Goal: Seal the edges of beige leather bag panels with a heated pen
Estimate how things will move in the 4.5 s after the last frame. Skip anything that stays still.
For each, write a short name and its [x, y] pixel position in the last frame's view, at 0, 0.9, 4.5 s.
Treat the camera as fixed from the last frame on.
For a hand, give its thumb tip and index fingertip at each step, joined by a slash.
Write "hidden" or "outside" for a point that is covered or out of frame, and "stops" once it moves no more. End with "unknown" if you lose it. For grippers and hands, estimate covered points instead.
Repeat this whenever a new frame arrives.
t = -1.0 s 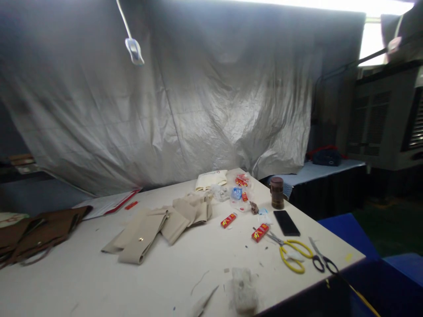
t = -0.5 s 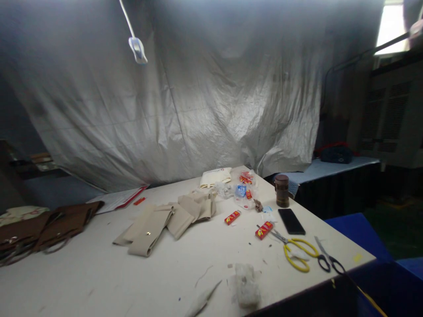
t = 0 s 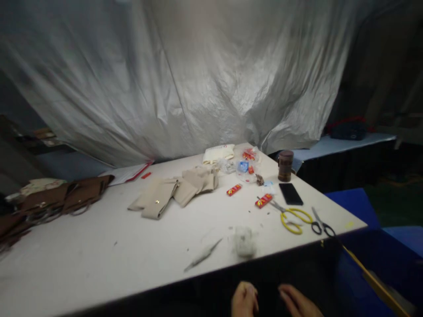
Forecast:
beige leather bag with gold clasp: [159, 199] [159, 199] [136, 207]
left hand: [256, 276]/[258, 293] [257, 284]/[257, 285] [155, 245]/[155, 255]
right hand: [283, 290]/[279, 285] [288, 299]/[283, 293] [148, 190]/[151, 192]

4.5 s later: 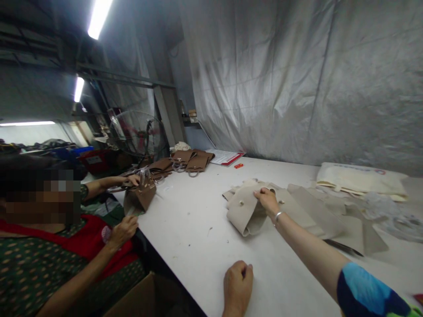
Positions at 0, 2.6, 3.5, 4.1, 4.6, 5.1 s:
left hand: [248, 265]/[246, 279] outside unknown

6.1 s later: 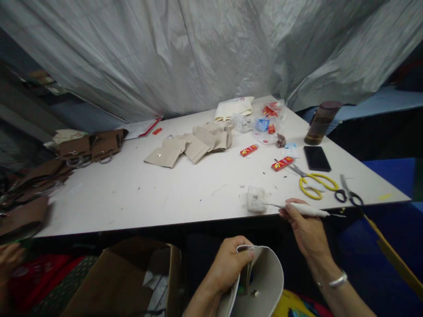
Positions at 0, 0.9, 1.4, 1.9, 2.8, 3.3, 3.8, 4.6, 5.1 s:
beige leather bag with gold clasp: [254, 283] [251, 272] [251, 276] [250, 285] [255, 248] hidden hidden [252, 255] [251, 250]
white wrapped pen tool with metal tips: [305, 210] [287, 217] [282, 210] [292, 215] [309, 217] [330, 211] [313, 193] [289, 225] [279, 220]
small white glue tube: [315, 185] [315, 185] [315, 185] [315, 185] [315, 185] [315, 185] [308, 183] [279, 210] [267, 206]
left hand: [254, 255]/[254, 255] [251, 241]/[250, 244] [254, 244]/[252, 245] [254, 248]/[252, 247] [251, 239]/[245, 244] unknown
right hand: [286, 203]/[287, 202] [269, 211]/[270, 206] [264, 206]/[265, 203] [271, 209]/[271, 204] [290, 201]/[298, 198] [315, 195]/[321, 198] [314, 187]/[311, 180] [277, 213]/[279, 207] [269, 209]/[268, 206]

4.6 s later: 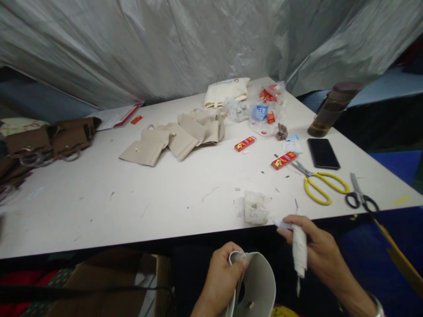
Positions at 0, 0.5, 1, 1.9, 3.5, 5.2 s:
beige leather bag with gold clasp: [252, 286] [250, 278] [248, 276] [247, 277] [246, 280] [252, 265]
white wrapped pen tool with metal tips: [299, 249] [285, 241] [284, 239] [280, 238] [284, 237] [343, 215]
small white glue tube: [284, 225] [269, 220] [267, 219] [262, 215] [266, 216] [322, 188]
left hand: [247, 260]/[243, 262] [244, 257]/[241, 259] [242, 253]/[240, 255] [241, 253]/[239, 255] [241, 253]/[238, 255] [248, 250]/[242, 257]
right hand: [283, 232]/[284, 223] [272, 226]/[271, 220] [271, 224]/[270, 220] [270, 222]/[267, 223] [272, 222]/[269, 219] [340, 199]/[341, 190]

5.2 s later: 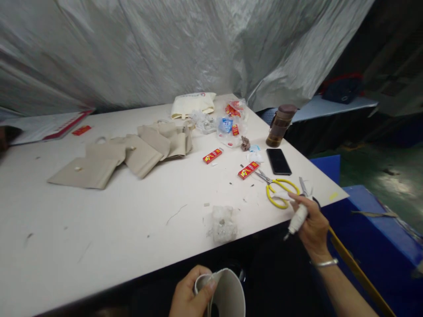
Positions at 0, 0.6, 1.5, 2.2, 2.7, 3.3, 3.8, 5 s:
beige leather bag with gold clasp: [224, 294] outside outside outside outside outside outside outside
white wrapped pen tool with metal tips: [299, 218] [272, 252] [272, 244] [253, 251] [250, 259] [277, 249] [267, 245] [246, 251]
left hand: [219, 277]/[214, 286] [222, 289]/[219, 290] [223, 290]/[223, 288] [230, 298]/[230, 297] [235, 308]/[232, 308] [214, 280]/[215, 281] [216, 281]/[214, 280] [219, 293]/[216, 291]
right hand: [295, 204]/[295, 195] [241, 241]/[243, 240] [241, 237]/[246, 234] [233, 259]/[238, 269] [228, 272]/[239, 286] [247, 237]/[248, 240] [238, 237]/[240, 239] [222, 261]/[228, 269]

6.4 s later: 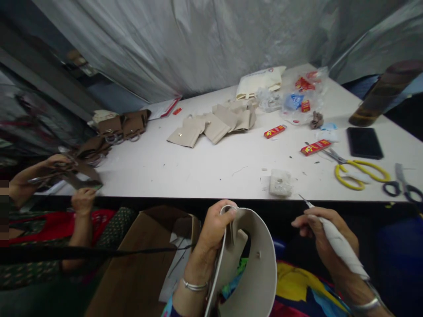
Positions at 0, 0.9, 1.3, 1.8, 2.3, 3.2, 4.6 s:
beige leather bag with gold clasp: [244, 262] [210, 252] [205, 249] [209, 250] [221, 275] [221, 287] [265, 248]
white wrapped pen tool with metal tips: [338, 243] [256, 290] [241, 271] [245, 259] [265, 245] [262, 244] [323, 202]
left hand: [240, 211]/[236, 211] [173, 223]/[174, 220] [170, 230]/[172, 228] [175, 248]/[176, 244] [151, 280]/[165, 281] [246, 236]/[248, 227] [272, 219]/[273, 220]
right hand: [307, 215]/[305, 213] [238, 274]/[229, 274] [231, 260]/[227, 262] [241, 252]/[229, 246] [243, 242]/[253, 229] [242, 230]/[252, 226] [299, 191]/[297, 191]

